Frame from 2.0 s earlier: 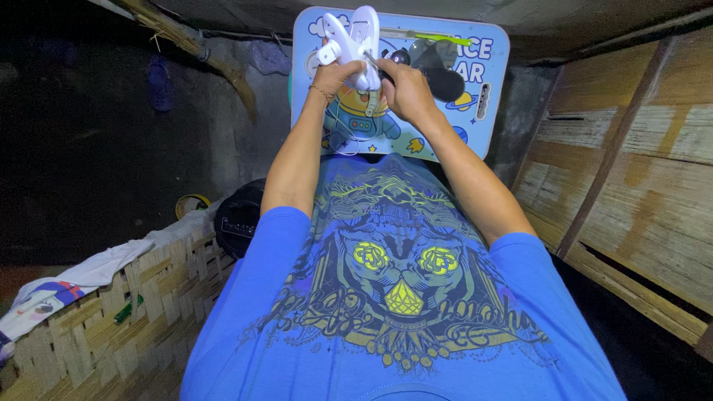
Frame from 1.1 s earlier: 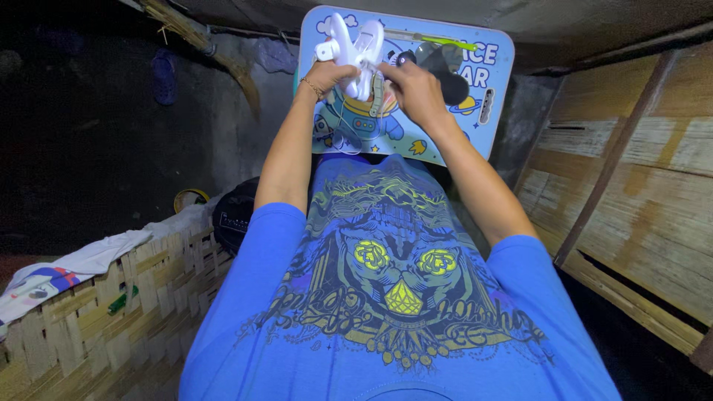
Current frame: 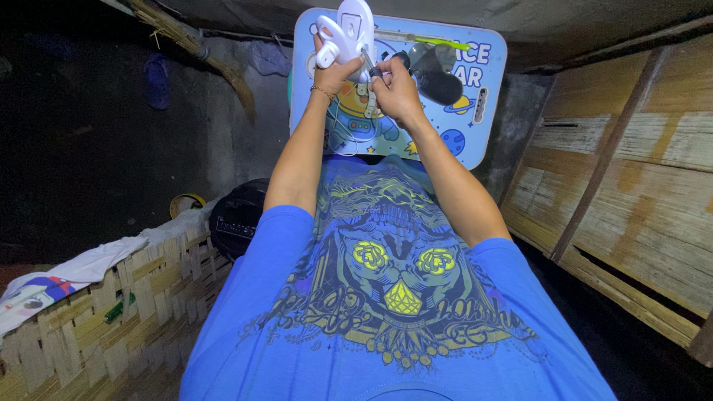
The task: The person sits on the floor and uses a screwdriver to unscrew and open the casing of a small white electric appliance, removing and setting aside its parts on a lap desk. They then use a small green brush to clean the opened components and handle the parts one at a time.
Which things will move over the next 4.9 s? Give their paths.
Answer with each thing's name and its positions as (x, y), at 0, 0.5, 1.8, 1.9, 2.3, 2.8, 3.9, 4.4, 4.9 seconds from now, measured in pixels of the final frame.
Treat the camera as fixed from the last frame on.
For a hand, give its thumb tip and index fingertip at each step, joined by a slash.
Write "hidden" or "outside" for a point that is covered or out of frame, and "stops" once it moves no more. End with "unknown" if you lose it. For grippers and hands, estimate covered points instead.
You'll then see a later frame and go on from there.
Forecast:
white plastic fan clamp base: (346, 39) (349, 41) (348, 53) (348, 56) (348, 57) (353, 37) (356, 41) (355, 47) (353, 59)
left hand: (367, 56)/(329, 18) (368, 59)/(326, 15) (352, 64)/(354, 63) (350, 68)/(351, 63) (352, 75)/(350, 66) (373, 55)/(342, 16) (375, 61)/(346, 19) (367, 63)/(350, 23) (360, 73)/(358, 65)
right hand: (373, 79)/(376, 70) (382, 69)/(381, 69) (386, 85)/(377, 71) (390, 86)/(376, 70) (396, 85)/(379, 74) (382, 74)/(379, 62) (384, 76)/(378, 65) (383, 85)/(376, 63) (396, 87)/(372, 72)

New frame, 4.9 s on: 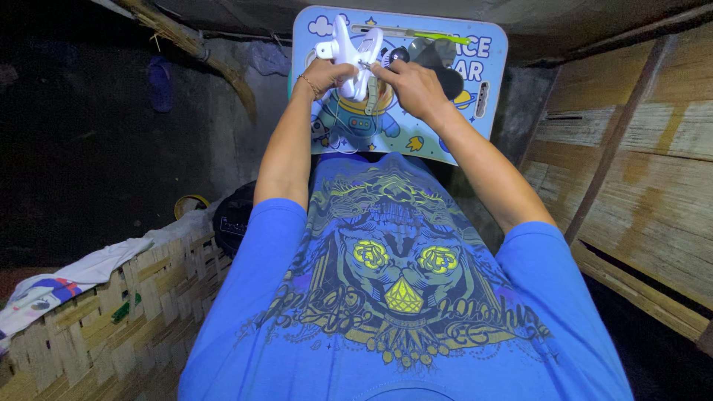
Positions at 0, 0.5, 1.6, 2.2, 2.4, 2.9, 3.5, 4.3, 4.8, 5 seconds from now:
white plastic fan clamp base: (352, 56) (349, 69) (354, 59) (355, 57) (356, 56) (358, 52) (357, 50) (365, 62) (358, 68) (357, 70)
black-handled screwdriver: (371, 68) (369, 78) (375, 81) (375, 80) (376, 80) (377, 77) (378, 76) (391, 79) (379, 79) (376, 79)
left hand: (360, 69)/(358, 62) (356, 80)/(358, 66) (370, 69)/(362, 53) (370, 69)/(361, 53) (371, 69)/(363, 54) (372, 67)/(364, 52) (375, 65)/(356, 42) (376, 72)/(372, 55) (363, 83)/(363, 72) (361, 85)/(363, 70)
right hand: (396, 83)/(372, 69) (400, 91)/(373, 78) (380, 91)/(380, 86) (379, 91)/(380, 85) (379, 91)/(380, 86) (380, 89)/(382, 86) (383, 85)/(387, 83) (399, 93)/(395, 75) (407, 85)/(386, 77) (404, 84)/(381, 76)

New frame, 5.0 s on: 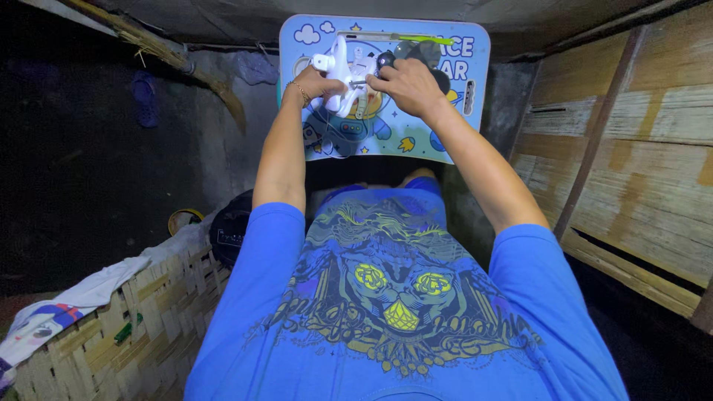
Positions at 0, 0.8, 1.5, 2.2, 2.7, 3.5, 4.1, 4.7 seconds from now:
white plastic fan clamp base: (344, 75) (346, 54) (354, 50) (356, 47) (351, 48) (345, 46) (345, 58) (341, 66)
black-handled screwdriver: (364, 82) (366, 81) (380, 77) (386, 68) (378, 71) (372, 64) (372, 70) (364, 70)
left hand: (350, 90)/(350, 74) (364, 65)/(347, 48) (371, 57)/(362, 47) (374, 51)/(361, 40) (369, 55)/(353, 42) (363, 51)/(352, 41) (353, 69)/(347, 60) (351, 81)/(340, 62)
right hand: (392, 86)/(369, 80) (369, 91)/(368, 78) (381, 85)/(380, 69) (388, 77)/(384, 61) (382, 80)/(378, 65) (375, 71)/(371, 58) (387, 80)/(370, 65) (374, 73)/(367, 76)

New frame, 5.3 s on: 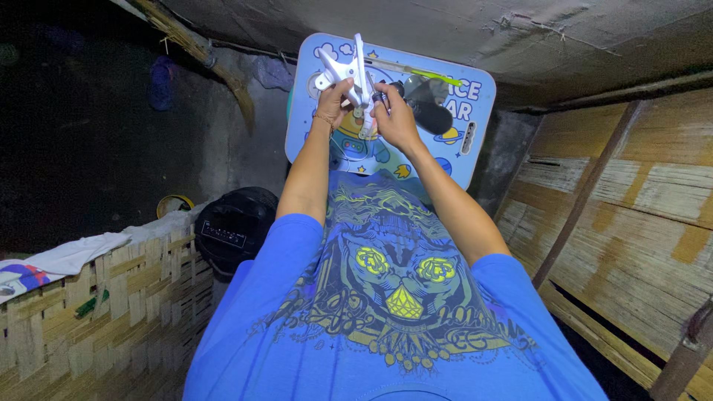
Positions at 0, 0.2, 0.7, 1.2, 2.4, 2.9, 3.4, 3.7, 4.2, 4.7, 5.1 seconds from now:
white plastic fan clamp base: (349, 74) (348, 73) (350, 71) (353, 70) (362, 83) (371, 87) (373, 90) (373, 83) (371, 85) (355, 67) (356, 67)
black-handled screwdriver: (377, 95) (374, 100) (372, 98) (374, 97) (387, 81) (384, 85) (387, 85) (391, 80) (400, 78) (379, 88) (381, 88)
left hand: (353, 74)/(357, 71) (356, 74)/(359, 71) (361, 76)/(362, 68) (369, 81)/(358, 61) (370, 91)/(367, 83) (384, 100)/(378, 89) (387, 104)/(382, 91) (389, 97)/(381, 84) (379, 94)/(373, 84) (370, 74)/(359, 61) (371, 75)/(359, 61)
right hand: (378, 105)/(377, 88) (373, 106)/(370, 88) (372, 106)/(370, 89) (375, 105)/(374, 91) (392, 92)/(394, 78) (382, 97)/(393, 94) (387, 98)/(394, 96) (388, 90)/(395, 89) (397, 82)/(402, 87) (382, 93)/(386, 94) (384, 95)/(388, 94)

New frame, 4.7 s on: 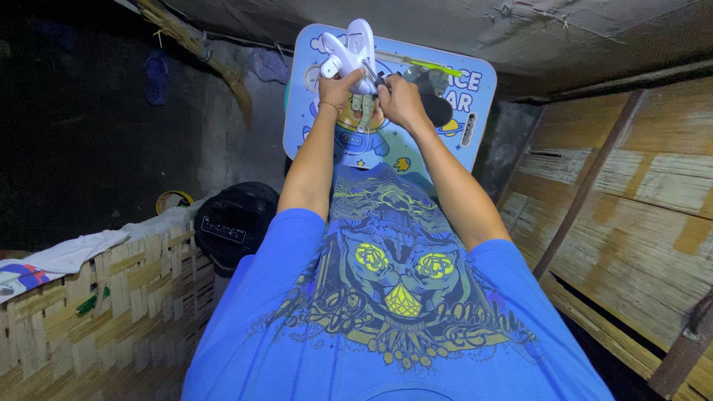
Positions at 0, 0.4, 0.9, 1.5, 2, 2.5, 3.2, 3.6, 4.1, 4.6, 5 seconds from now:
white plastic fan clamp base: (352, 58) (353, 58) (355, 59) (355, 65) (362, 78) (361, 96) (354, 62) stops
left hand: (368, 65)/(357, 52) (369, 66)/(356, 52) (371, 67)/(361, 54) (366, 71)/(362, 60) (366, 80)/(369, 80) (359, 102)/(369, 95) (364, 65)/(359, 56) (368, 64)/(362, 55) stops
right hand: (380, 85)/(384, 86) (382, 86)/(387, 85) (382, 84)/(387, 84) (386, 89)/(390, 80) (397, 82)/(392, 71) (395, 93)/(382, 84) (392, 78)/(394, 69) (381, 85)/(386, 75) stops

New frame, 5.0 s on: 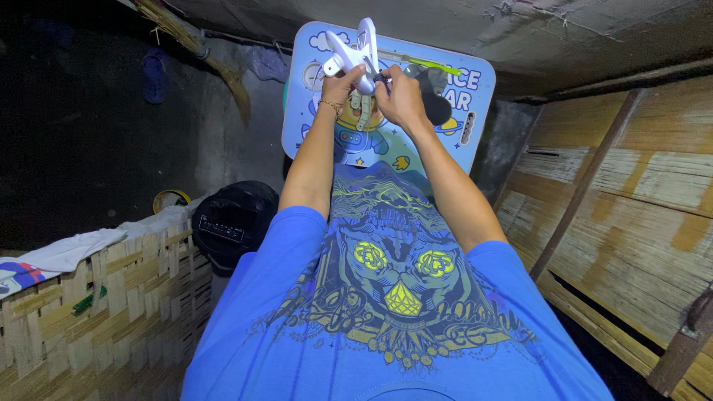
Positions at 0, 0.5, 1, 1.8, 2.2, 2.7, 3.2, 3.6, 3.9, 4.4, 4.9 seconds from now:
white plastic fan clamp base: (354, 57) (357, 61) (363, 71) (362, 72) (378, 73) (378, 74) (378, 74) (378, 73) (376, 72) (380, 84) (384, 85)
black-handled screwdriver: (378, 76) (383, 76) (387, 73) (398, 65) (397, 68) (400, 70) (402, 67) (400, 70) (408, 64) (402, 63) (396, 78)
left hand: (368, 60)/(362, 58) (369, 66)/(364, 57) (371, 75)/(368, 66) (372, 75)/(370, 67) (396, 81)/(380, 60) (397, 81)/(378, 59) (397, 81)/(376, 59) (396, 81)/(376, 60) (392, 79)/(379, 61) (389, 104)/(374, 61) (386, 117)/(379, 64)
right hand: (379, 83)/(384, 76) (383, 85)/(387, 73) (399, 77)/(394, 66) (394, 76)/(402, 60) (394, 79)/(403, 80) (395, 79)/(404, 77) (394, 77)/(401, 78) (393, 77)/(400, 75) (398, 66)/(403, 65) (389, 70)/(390, 70) (382, 84)/(383, 82)

